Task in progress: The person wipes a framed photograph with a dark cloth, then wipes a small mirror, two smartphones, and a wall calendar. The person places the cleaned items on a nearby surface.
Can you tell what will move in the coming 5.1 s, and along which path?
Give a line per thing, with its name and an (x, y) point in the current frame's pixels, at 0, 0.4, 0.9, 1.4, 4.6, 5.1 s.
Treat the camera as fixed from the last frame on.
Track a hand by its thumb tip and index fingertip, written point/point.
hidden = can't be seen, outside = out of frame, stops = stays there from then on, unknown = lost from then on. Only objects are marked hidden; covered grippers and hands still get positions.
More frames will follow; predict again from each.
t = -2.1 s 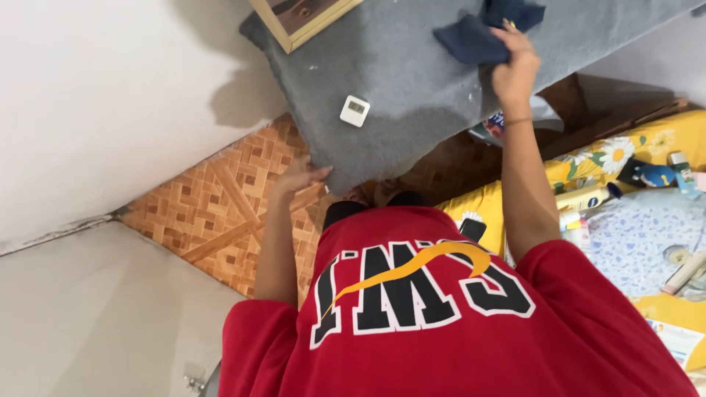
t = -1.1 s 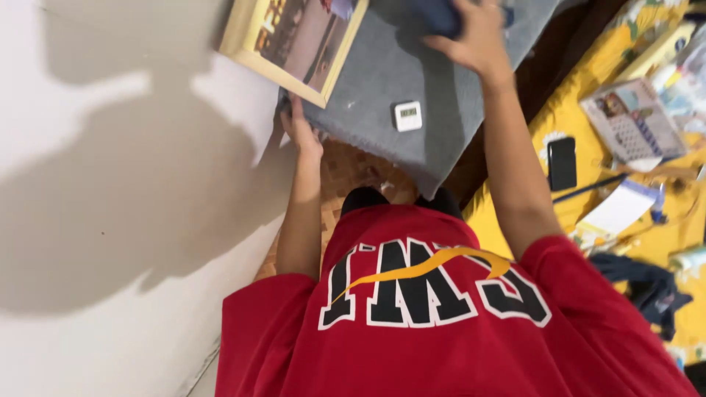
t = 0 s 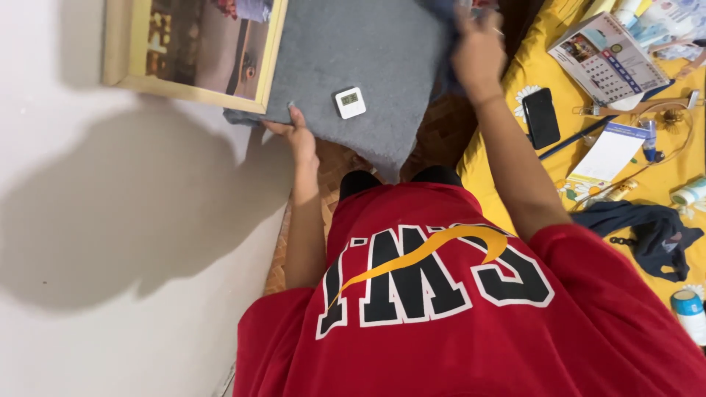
small navy cloth: (452, 39) (450, 26) (479, 223) (468, 297) hidden hidden
smartphone in dark case: hidden (513, 161) (513, 161) (513, 161) outside outside
left hand: (293, 106)/(259, 115) (341, 118)/(311, 101) (409, 139)/(426, 106) (465, 291)/(481, 279) outside outside
right hand: (468, 40)/(462, 9) (433, 60)/(426, 25) (488, 215)/(495, 207) (458, 310)/(508, 308) unknown

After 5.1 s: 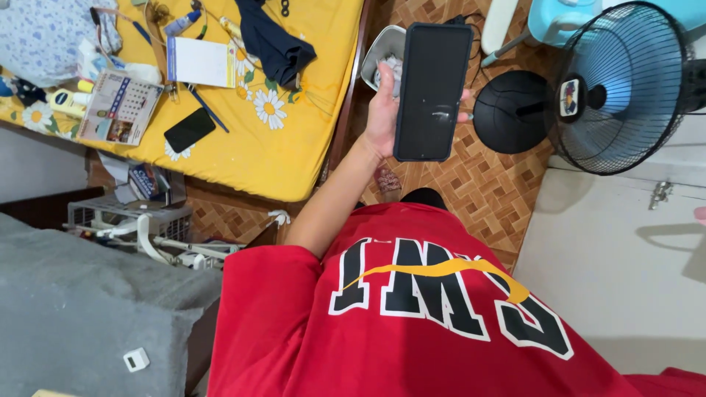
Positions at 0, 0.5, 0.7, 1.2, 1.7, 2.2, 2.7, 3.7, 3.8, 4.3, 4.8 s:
small navy cloth: hidden hidden (471, 105) (361, 121) (326, 102) (310, 110) (323, 168) (278, 166) (291, 195) (304, 134) (304, 134)
smartphone in dark case: (432, 93) (417, 99) (408, 109) (368, 143) (331, 147) (317, 136) (310, 118) (276, 139) (247, 146) (214, 164) (220, 114)
left hand: (376, 63)/(455, 70) (360, 80)/(432, 80) (357, 94)/(426, 92) (316, 122)/(363, 103) (270, 143)/(336, 147) (258, 132)/(302, 132) (243, 125)/(307, 114) (221, 150)/(260, 147) (175, 163)/(227, 146) (156, 168)/(191, 145) (188, 123)/(211, 95)

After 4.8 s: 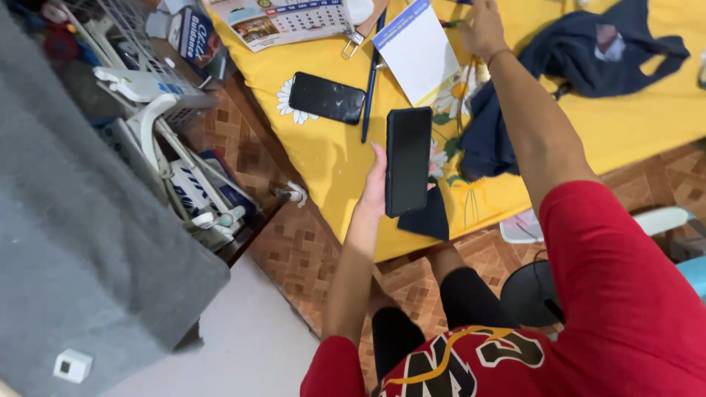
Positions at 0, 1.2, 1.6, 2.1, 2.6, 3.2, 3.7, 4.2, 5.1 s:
small navy cloth: (428, 216) (428, 216) (428, 216) (428, 216) (428, 216) (428, 216) (434, 244) outside outside
smartphone in dark case: (408, 161) (412, 246) (416, 302) (390, 245) (372, 209) (363, 191) (376, 231) (407, 345) outside
small spray bottle with blue cap: hidden (493, 331) outside (540, 323) (393, 159) (426, 132) stops
left hand: (373, 142)/(424, 140) (365, 220)/(441, 227) (373, 269)/(451, 275) (356, 223)/(413, 223) (352, 185)/(383, 195) (334, 176)/(375, 175) (319, 223)/(394, 217) (339, 322)/(440, 326) outside
right hand: (458, 24)/outside (482, 319)/(486, 297) outside (539, 295)/(606, 289) (383, 149)/(386, 133) (444, 166)/(470, 145) (440, 264)/(457, 267) outside outside

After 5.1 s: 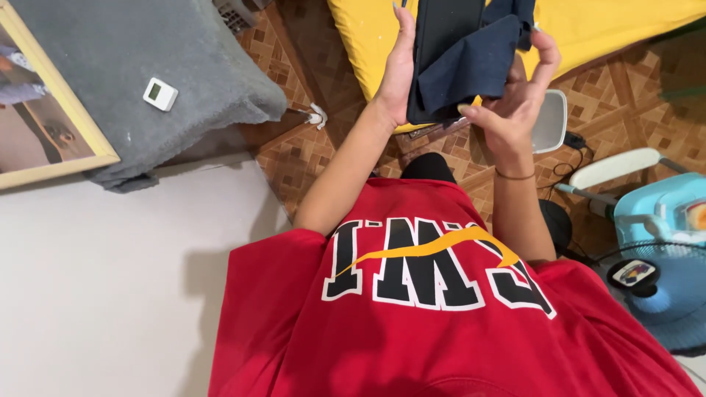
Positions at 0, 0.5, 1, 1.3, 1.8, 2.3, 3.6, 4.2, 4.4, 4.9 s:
small navy cloth: (472, 64) (576, 21) (425, 19) (365, 18) stops
large navy cloth: (511, 10) (511, 10) (511, 10) (511, 10) (513, 13) hidden (458, 35) (488, 22) (483, 21) (529, 14)
smartphone in dark case: (443, 44) (435, 51) (420, 55) (354, 66) (355, 87) outside (432, 19) (439, 59) (436, 56) (453, 43)
left hand: (396, 9)/(479, 17) (377, 9)/(461, 6) (366, 21)/(438, 10) (313, 63)/(368, 42) (316, 83)/(364, 68) outside (393, 22)/(433, 16) (404, 27)/(439, 5) (398, 18)/(445, 8) outside/(482, 4)
right hand: (468, 105)/(532, 33) (662, 12)/outside outside (469, 62)/(461, 63) (516, 40)/(513, 47) unknown

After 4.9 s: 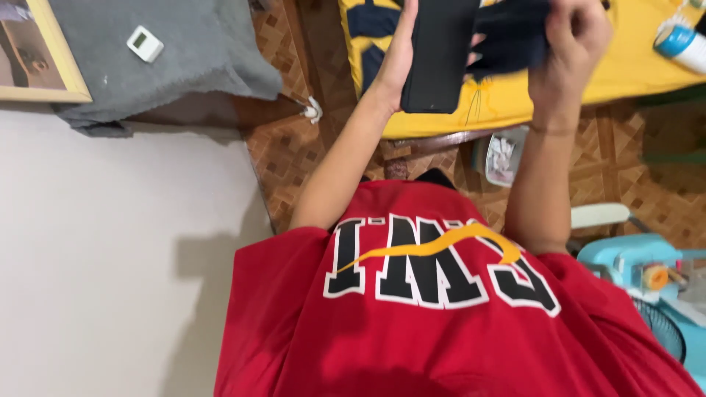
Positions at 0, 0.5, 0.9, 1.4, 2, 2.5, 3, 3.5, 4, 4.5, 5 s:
large navy cloth: (511, 36) (457, 10) (451, 47) (485, 57) (386, 67) (481, 46) (454, 96) (479, 42) (457, 44) (469, 48) (481, 51)
smartphone in dark case: (439, 53) (438, 72) (439, 84) (452, 72) (456, 54) (438, 35) (462, 31) (438, 47) (430, 44) (442, 88) (436, 21)
left hand: outside/(472, 21) (418, 16)/(451, 33) (424, 29)/(432, 19) (444, 37)/(447, 22) (443, 3)/outside outside outside outside (408, 1)/outside (437, 47)/(455, 46) (362, 2)/outside
right hand: (552, 18)/(553, 30) outside/(472, 13) (466, 9)/(467, 13) outside (478, 6)/outside (474, 64)/(484, 30) (473, 44)/(483, 56) (435, 76)/(453, 47) (442, 61)/outside unknown

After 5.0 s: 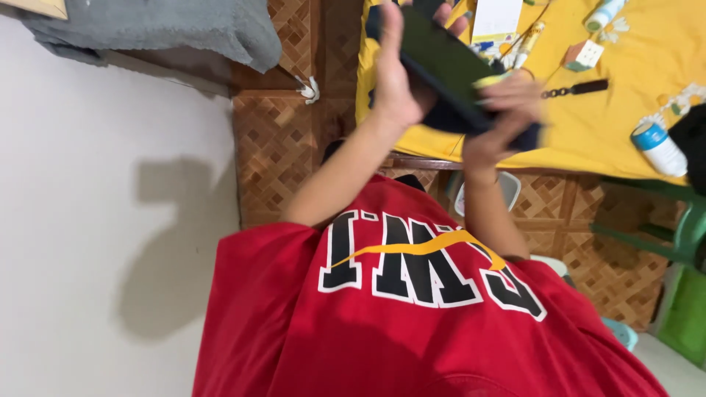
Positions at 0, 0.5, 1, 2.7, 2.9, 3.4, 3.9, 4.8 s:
large navy cloth: (469, 119) (395, 1) outside (408, 32) (413, 57) (425, 106) (472, 82) (543, 106)
smartphone in dark case: (441, 66) (388, 50) outside hidden hidden hidden hidden hidden
black smartphone: (424, 5) (424, 5) (424, 5) (424, 5) (424, 5) (421, 16) (500, 13) (502, 71)
left hand: (377, 21)/(418, 1) outside outside unknown
right hand: (526, 106)/(505, 99) outside outside (465, 31)/(466, 48) (473, 80)/(468, 93) (474, 158)/(468, 151) (522, 100)/(512, 82) (550, 110)/(551, 100)

